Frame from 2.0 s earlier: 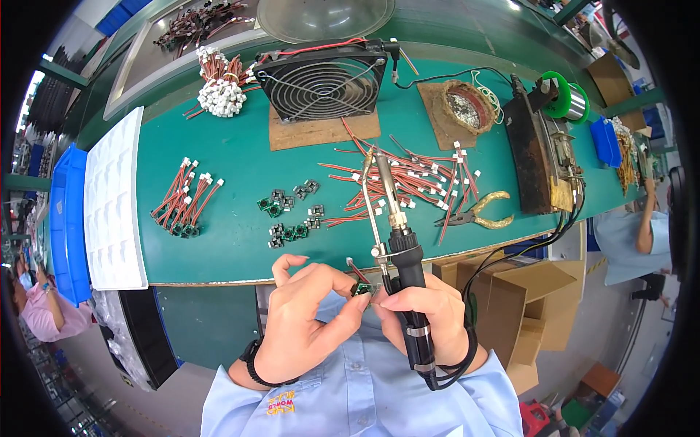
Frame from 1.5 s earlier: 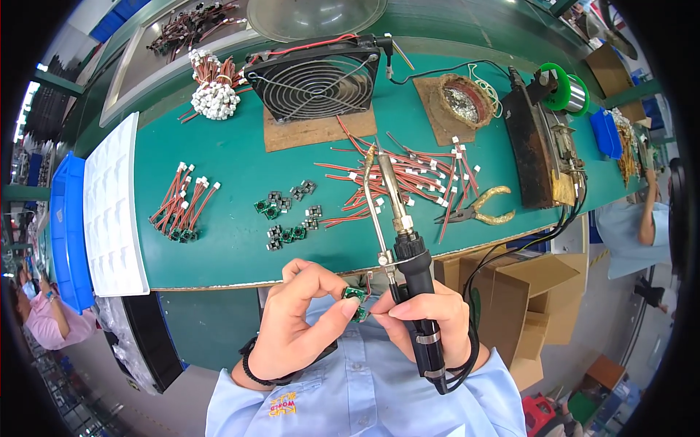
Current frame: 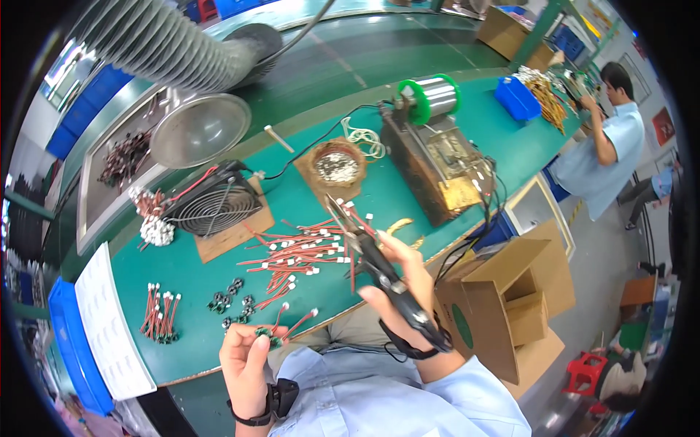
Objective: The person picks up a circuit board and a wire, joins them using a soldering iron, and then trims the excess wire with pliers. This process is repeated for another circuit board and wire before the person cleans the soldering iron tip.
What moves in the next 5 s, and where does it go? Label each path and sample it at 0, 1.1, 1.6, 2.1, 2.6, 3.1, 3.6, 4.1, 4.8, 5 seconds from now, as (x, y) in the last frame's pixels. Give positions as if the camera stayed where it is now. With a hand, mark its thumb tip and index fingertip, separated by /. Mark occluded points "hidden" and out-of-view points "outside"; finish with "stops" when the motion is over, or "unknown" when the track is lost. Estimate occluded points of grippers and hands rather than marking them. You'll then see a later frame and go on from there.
black soldering iron: (380, 268) (365, 363) (367, 363) (380, 353) (403, 263) (397, 322) (366, 375) stops
right hand: (355, 287)/(378, 242) (376, 397)/(373, 360) (375, 396)/(373, 361) (385, 389)/(391, 350) (390, 279)/(401, 246) (411, 362)/(416, 317) (378, 406)/(376, 377) stops

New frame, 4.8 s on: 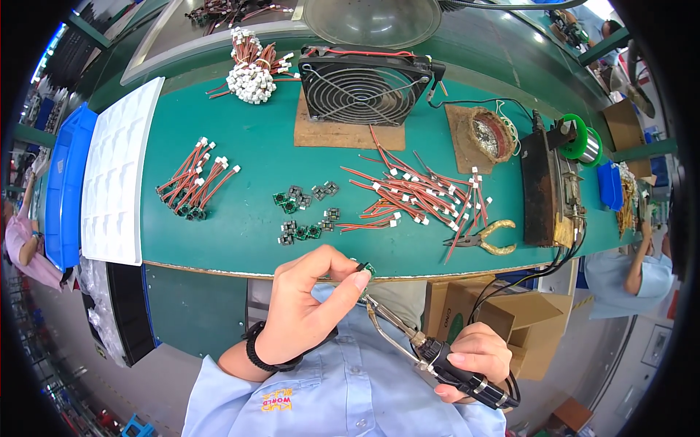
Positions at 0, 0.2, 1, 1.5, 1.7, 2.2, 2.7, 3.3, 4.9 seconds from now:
black soldering iron: (433, 353) (433, 356) (437, 354) (449, 353) (489, 305) (507, 262) (494, 262) (483, 259) (424, 319)
small green circuit board with red wires: (366, 271) (366, 272) (368, 276) (367, 275) (365, 284) (360, 270) (355, 255) (363, 259) (367, 256)
yellow-handled pliers: (479, 239) (479, 239) (479, 239) (479, 239) (479, 239) (479, 239) (479, 239) (446, 257) (431, 254)
left hand: (361, 277)/(349, 280) (360, 278)/(348, 280) (362, 281)/(352, 285) (361, 280)/(352, 283) (359, 277)/(355, 284) (353, 265)/(359, 270) (347, 257)/(350, 252) (358, 262)/(357, 247) (360, 260)/(357, 248)
right hand: (423, 396)/(452, 356) (420, 397)/(450, 360) (427, 400)/(454, 359) (436, 395)/(468, 357) (460, 346)/(494, 313) (484, 260)/(510, 236) (462, 267)/(478, 263) (450, 273)/(467, 272) (415, 347)/(427, 318)

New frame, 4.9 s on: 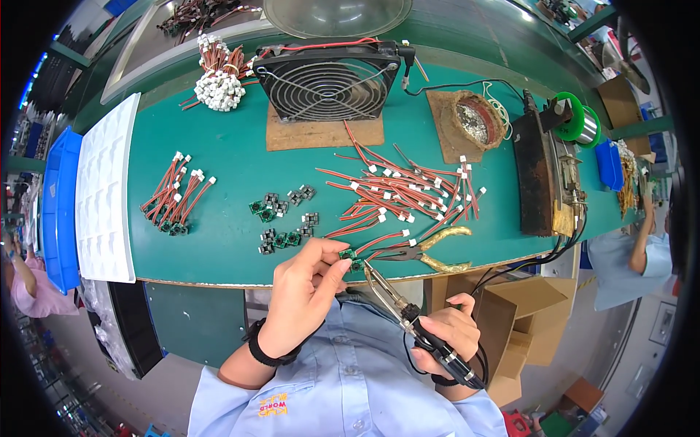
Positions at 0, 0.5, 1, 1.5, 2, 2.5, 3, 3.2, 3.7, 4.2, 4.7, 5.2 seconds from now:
black soldering iron: (416, 321) (414, 322) (414, 322) (413, 325) (413, 325) (411, 323) (411, 325) (411, 325) (411, 326) (408, 325) (408, 326) (404, 331)
right hand: (408, 350)/(419, 321) (407, 353)/(419, 321) (406, 353)/(419, 322) (405, 356)/(418, 326) (404, 356)/(418, 327) (402, 354)/(416, 325) (402, 354)/(416, 328) (402, 355)/(416, 328) (400, 356)/(414, 329) (398, 356)/(413, 327) (397, 357)/(412, 329) (394, 359)/(407, 333)

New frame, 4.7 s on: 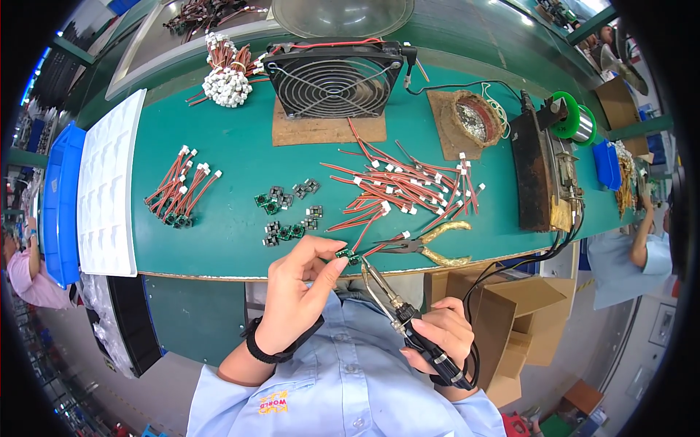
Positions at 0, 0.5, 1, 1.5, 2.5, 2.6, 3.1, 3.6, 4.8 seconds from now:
black soldering iron: (409, 319) (405, 324) (405, 325) (403, 326) (422, 261) (427, 258) (416, 257) (402, 322) (396, 321)
small green circuit board with red wires: (349, 257) (346, 256) (346, 256) (341, 259) (333, 255) stops
yellow-handled pliers: (420, 246) (420, 246) (420, 246) (420, 246) (395, 250) (396, 250) (391, 248) stops
left hand: (342, 262)/(340, 249) (339, 262)/(338, 246) (338, 261)/(338, 247) (333, 263)/(332, 250) (327, 262)/(324, 250) stops
right hand: (398, 350)/(413, 322) (396, 352)/(409, 326) (395, 354)/(410, 326) (393, 355)/(406, 327) (399, 271)/(416, 260) (401, 268)/(418, 256) (391, 277)/(410, 259) (395, 351)/(408, 324) (386, 346)/(398, 325)

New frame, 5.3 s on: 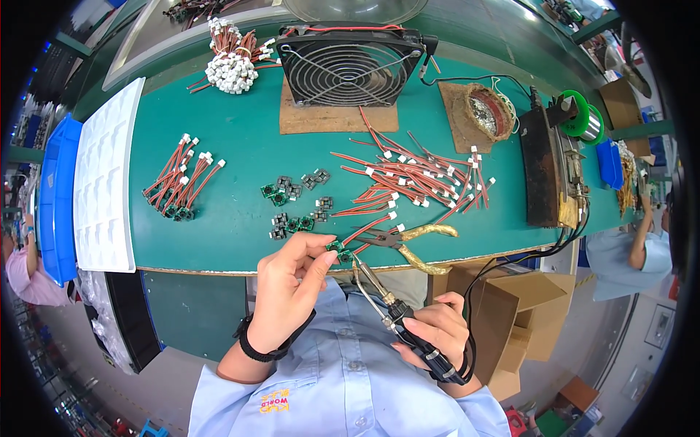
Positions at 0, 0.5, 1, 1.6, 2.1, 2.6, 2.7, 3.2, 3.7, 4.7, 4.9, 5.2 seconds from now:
black soldering iron: (402, 318) (401, 322) (451, 283) (404, 247) (416, 244) (467, 246) (467, 247) (467, 247) (469, 247) (534, 263) (560, 269) (562, 259)
small green circuit board with red wires: (340, 251) (338, 253) (325, 248) (317, 252) (313, 253) (298, 282) (297, 291) (299, 300) (301, 303) (357, 262) (434, 255) (480, 227)
yellow-handled pliers: (399, 240) (399, 240) (399, 240) (399, 240) (400, 245) (440, 239) (440, 239) (440, 239) (441, 240) (453, 237) stops
left hand: (330, 256)/(331, 242) (328, 256)/(329, 244) (318, 248)/(321, 238) (307, 248)/(312, 237) (303, 251)/(304, 237) (286, 277)/(294, 256) (284, 285)/(292, 262) (284, 297)/(296, 272) (283, 298)/(299, 272) (347, 264)/(347, 247) (427, 256)/(425, 242) (473, 229)/(468, 216)
right hand: (393, 344)/(406, 321) (392, 349)/(403, 325) (409, 306)/(433, 288) (389, 274)/(391, 254) (394, 272)/(400, 257) (440, 256)/(455, 254) (440, 256)/(454, 253) (440, 255)/(456, 251) (439, 257)/(456, 254) (506, 256)/(529, 262) (534, 252)/(556, 263) (538, 242)/(558, 254)

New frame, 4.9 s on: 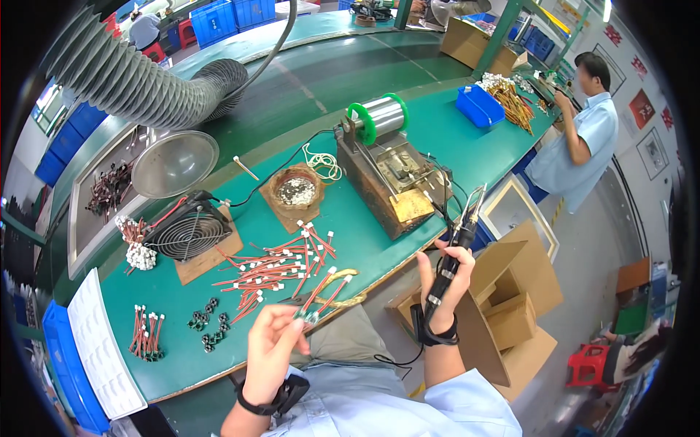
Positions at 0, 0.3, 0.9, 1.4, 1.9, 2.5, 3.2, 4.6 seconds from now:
black soldering iron: (457, 249) (452, 240) (366, 249) (352, 231) (362, 271) (261, 339) (254, 332) (259, 333)
small green circuit board with red wires: (307, 317) (336, 276) (243, 336) (210, 362) (202, 375) (230, 421) (254, 403) (241, 382)
left hand: (298, 321)/(295, 311) (326, 282)/(322, 274) (240, 340)/(235, 332) (206, 369)/(200, 359) (200, 381)/(195, 372) (227, 425)/(223, 418) (256, 411)/(245, 408) (246, 390)/(236, 388)
right hand: (421, 255)/(445, 250) (419, 244)/(441, 241) (348, 277)/(354, 263) (334, 238)/(336, 210) (352, 297)/(353, 283) (270, 353)/(262, 357) (267, 349)/(256, 353) (272, 351)/(259, 352)

